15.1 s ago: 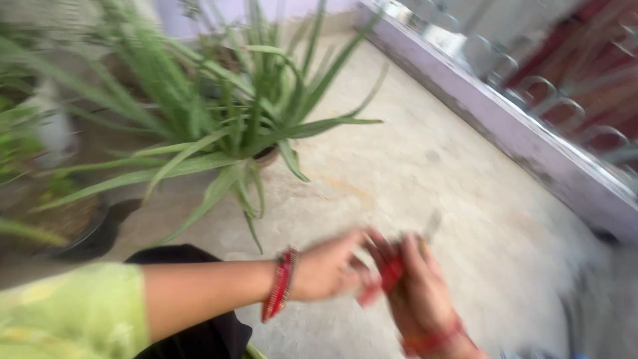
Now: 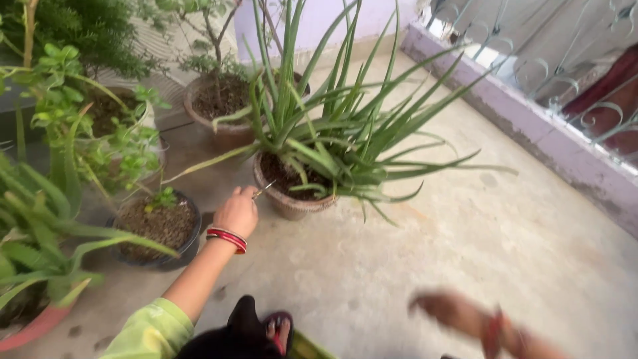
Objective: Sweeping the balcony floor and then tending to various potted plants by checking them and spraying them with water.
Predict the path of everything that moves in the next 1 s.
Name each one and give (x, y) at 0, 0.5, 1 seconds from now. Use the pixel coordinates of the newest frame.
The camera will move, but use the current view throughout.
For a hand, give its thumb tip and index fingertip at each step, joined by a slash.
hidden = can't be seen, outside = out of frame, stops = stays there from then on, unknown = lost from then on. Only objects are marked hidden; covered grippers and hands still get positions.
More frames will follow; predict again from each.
potted aloe vera plant: (302, 168) (302, 168) (284, 161)
small yellow-handled screwdriver: (260, 191) (258, 196) (218, 168)
left hand: (253, 203)/(254, 193) (255, 203)/(252, 200) (228, 173)/(230, 167)
right hand: (423, 309)/(412, 309) (328, 260)/(320, 259) (329, 207)/(330, 206)

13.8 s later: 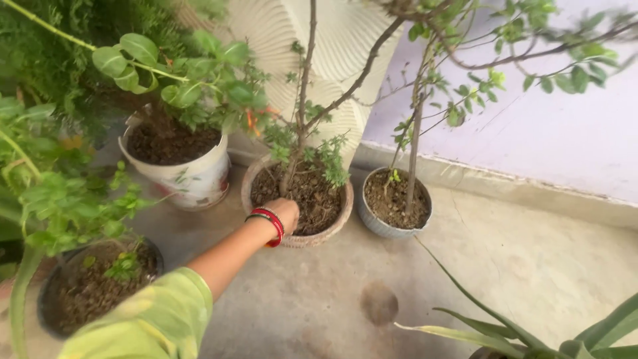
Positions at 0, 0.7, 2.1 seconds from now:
red-handled pruning shears: hidden (371, 316) (335, 230)
left hand: (291, 224)/(292, 223) (298, 217)/(299, 218) (304, 199)/(306, 204)

